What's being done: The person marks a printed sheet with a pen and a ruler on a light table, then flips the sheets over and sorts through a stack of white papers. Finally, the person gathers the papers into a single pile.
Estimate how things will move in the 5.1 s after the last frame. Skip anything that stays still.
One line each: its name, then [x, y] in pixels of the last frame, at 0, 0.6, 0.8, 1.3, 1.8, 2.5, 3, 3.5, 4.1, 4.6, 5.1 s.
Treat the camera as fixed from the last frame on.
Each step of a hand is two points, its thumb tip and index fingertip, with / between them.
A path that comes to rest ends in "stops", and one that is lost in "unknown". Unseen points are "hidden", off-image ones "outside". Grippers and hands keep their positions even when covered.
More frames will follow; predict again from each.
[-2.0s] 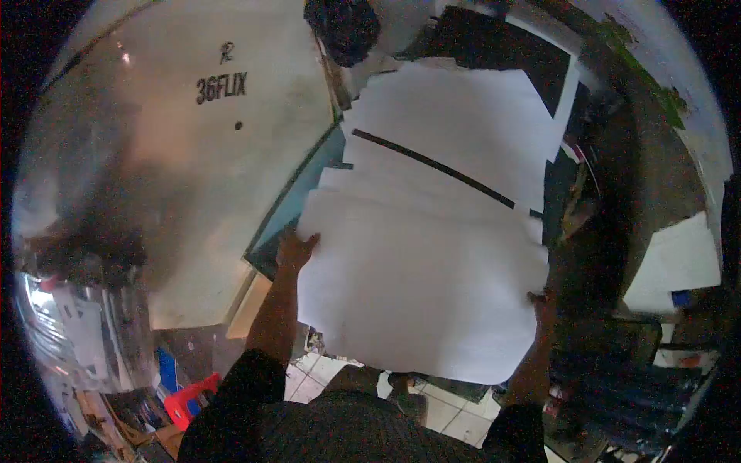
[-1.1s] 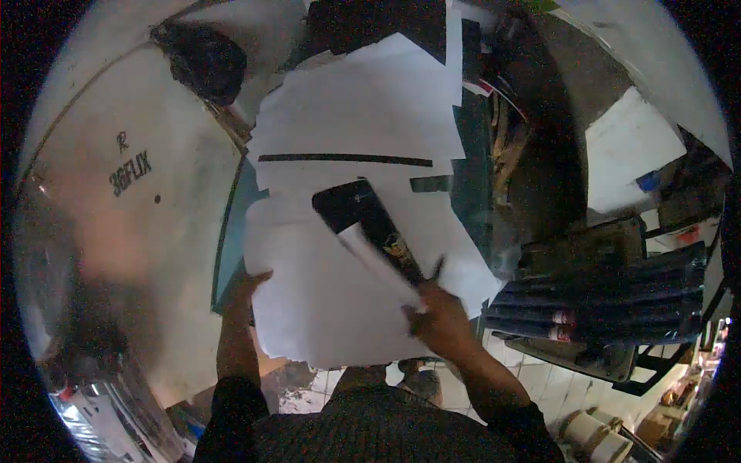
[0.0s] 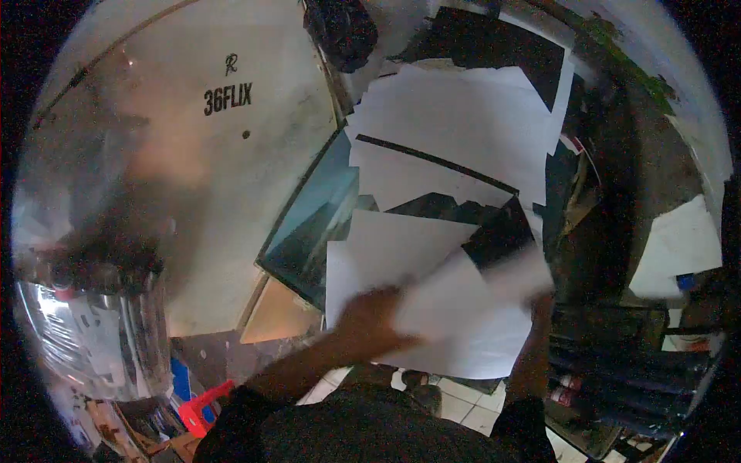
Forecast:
stack of large white paper sheets: [431, 295] [426, 286] [430, 286] [414, 290] [380, 304] [365, 317] [343, 307] [377, 311] [388, 322] [416, 320] [427, 326]
black pen with red label: hidden hidden hidden [524, 306] [446, 204] [405, 257] [448, 233] [491, 225] [486, 232] stops
left hand: [410, 322]/[401, 274] [335, 275]/[330, 268] [337, 285]/[332, 279] [370, 361]/[379, 359] [342, 362]/[350, 348] [353, 356]/[354, 351] [326, 358]/[322, 350] [345, 351]/[342, 340] [359, 370]/[362, 360] [266, 365]/[298, 343] [333, 354]/[329, 325]
right hand: [526, 281]/[533, 274] [533, 281]/[538, 278] [528, 285]/[538, 280] [529, 296]/[539, 289] [429, 220]/[435, 199] [394, 259]/[396, 245] [438, 236]/[441, 222] [482, 235]/[485, 221] [472, 327]/[466, 325] [510, 347]/[520, 335] [521, 339]/[536, 329]

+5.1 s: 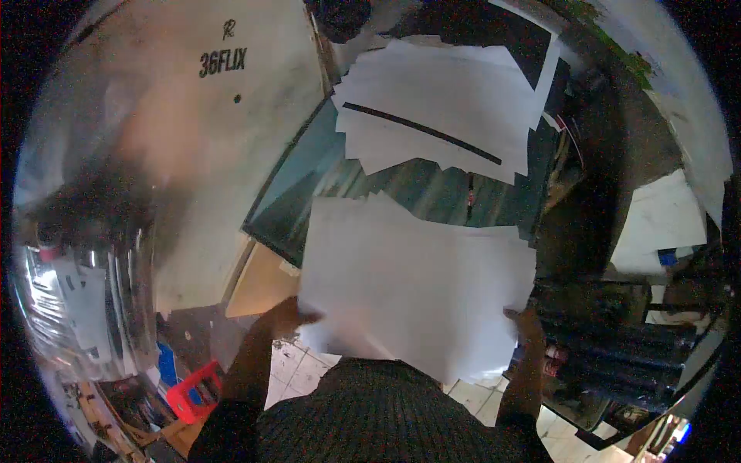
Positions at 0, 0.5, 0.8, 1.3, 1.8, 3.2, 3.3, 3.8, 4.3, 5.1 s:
stack of large white paper sheets: [415, 287] [416, 293] [430, 290] [431, 306] [423, 302] [447, 226] [456, 219] [411, 272] [418, 280] [420, 276]
left hand: [323, 315]/[317, 285] [364, 286]/[353, 272] [355, 265]/[344, 251] [378, 283]/[387, 282] [349, 279]/[359, 278] [345, 242]/[340, 219] [362, 239]/[354, 212] [325, 252]/[316, 251] [347, 267]/[333, 245] [329, 298]/[321, 294]
right hand: [507, 304]/[521, 295] [479, 314]/[485, 301] [509, 310]/[520, 304] [510, 324]/[521, 321] [513, 317]/[522, 312] [534, 326]/[543, 307] [531, 302]/[536, 291] [500, 297]/[506, 287] [490, 306]/[506, 300] [492, 337]/[500, 329]

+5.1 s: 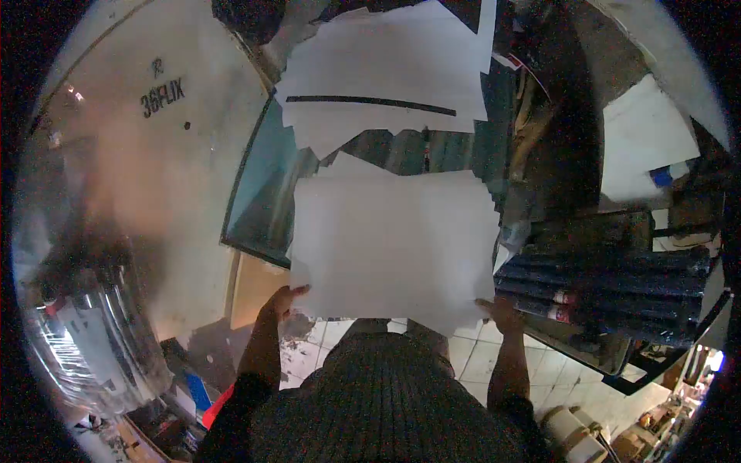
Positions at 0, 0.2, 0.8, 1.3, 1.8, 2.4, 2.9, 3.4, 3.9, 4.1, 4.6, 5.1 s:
stack of large white paper sheets: [394, 247] [396, 243] [408, 246] [406, 237] [393, 215] [423, 174] [400, 240] [411, 231] [409, 225] [414, 218] [401, 234] [404, 248]
left hand: [309, 288]/[304, 286] [322, 287]/[314, 279] [359, 234]/[344, 211] [352, 228]/[353, 211] [271, 233]/[263, 220] [320, 213]/[306, 199] [334, 255]/[329, 233] [308, 246]/[304, 234] [308, 240]/[297, 210] [315, 234]/[298, 199] [267, 252]/[264, 226] [338, 234]/[326, 214]
right hand: [485, 295]/[493, 285] [473, 300]/[479, 288] [446, 243]/[453, 231] [477, 234]/[488, 215] [511, 287]/[520, 268] [498, 236]/[505, 224] [465, 267]/[476, 248] [507, 274]/[506, 264] [517, 271]/[531, 247] [518, 268]/[537, 238] [564, 275]/[565, 253] [471, 258]/[486, 236]

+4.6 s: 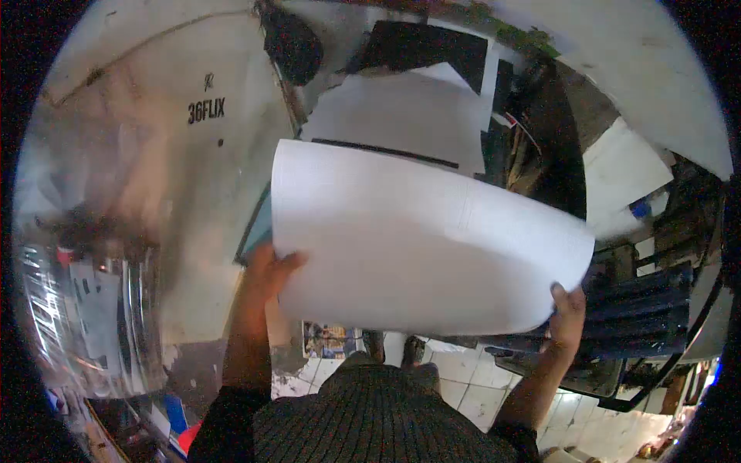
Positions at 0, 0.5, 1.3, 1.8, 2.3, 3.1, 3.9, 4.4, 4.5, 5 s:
stack of large white paper sheets: [423, 245] [411, 278] [416, 231] [423, 231] [417, 196] [396, 228] [412, 284] [442, 250] [446, 283] [438, 203]
left hand: [308, 253]/[307, 232] [353, 262]/[343, 244] [349, 271]/[341, 263] [347, 274]/[332, 264] [346, 228]/[343, 230] [407, 287]/[385, 271] [377, 336]/[339, 287] [330, 319]/[313, 274] [333, 306]/[314, 268] [373, 270]/[371, 266]
right hand: [551, 281]/[550, 267] [470, 289]/[483, 271] [478, 295]/[489, 281] [478, 286]/[491, 273] [477, 254]/[489, 248] [383, 147]/[378, 106] [431, 209]/[437, 189] [570, 296]/[580, 244] [564, 256]/[572, 225] [503, 233]/[524, 212]

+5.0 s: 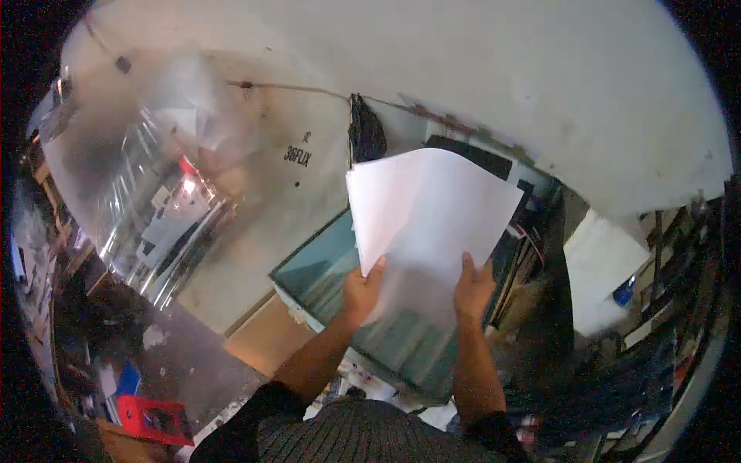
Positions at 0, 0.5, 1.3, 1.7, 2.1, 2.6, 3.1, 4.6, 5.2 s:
stack of large white paper sheets: [426, 231] [429, 256] [441, 250] [440, 250] [438, 259] [426, 270] [433, 267] [397, 323] [404, 317]
left hand: [381, 256]/[380, 266] [396, 299]/[390, 293] [424, 310]/[401, 283] [425, 307]/[404, 284] [418, 307]/[393, 283] [380, 292]/[374, 294] [376, 289]/[370, 284] [318, 314]/[320, 315] [335, 312]/[331, 305]
right hand: [463, 258]/[483, 253] [428, 305]/[447, 301] [414, 165]/[413, 145] [421, 185]/[428, 165] [432, 317]/[450, 296] [447, 312]/[450, 313] [460, 311]/[468, 310] [441, 378]/[444, 375] [452, 367]/[462, 362]

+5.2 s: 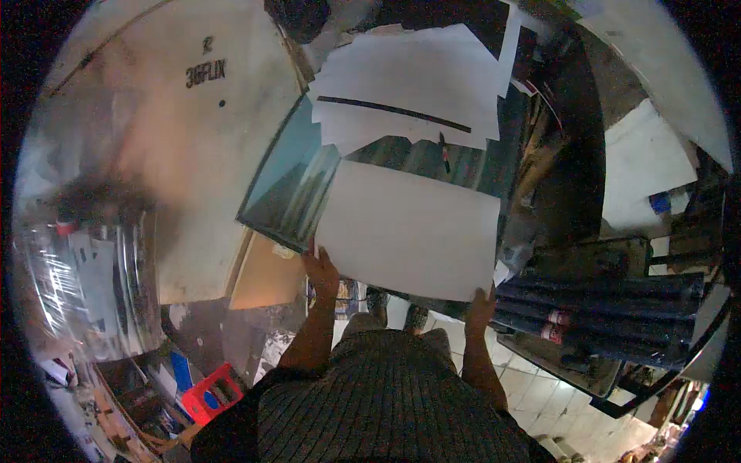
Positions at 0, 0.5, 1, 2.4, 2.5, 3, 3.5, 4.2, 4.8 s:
stack of large white paper sheets: [408, 229] [410, 233] [409, 233] [407, 241] [408, 241] [410, 237] [411, 237] [411, 238] [407, 245]
left hand: [321, 246]/[314, 236] [348, 242]/[339, 225] [332, 249]/[316, 235] [347, 187]/[339, 194] [348, 178]/[341, 182] [360, 181]/[363, 166] [385, 188]/[371, 174] [380, 190]/[360, 170] [355, 180]/[343, 170]
right hand: [476, 284]/[486, 274] [457, 274]/[474, 255] [467, 286]/[489, 275] [486, 232]/[495, 231] [488, 227]/[498, 231] [484, 207]/[495, 204] [453, 210]/[457, 208] [466, 206]/[479, 199] [488, 219]/[498, 215]

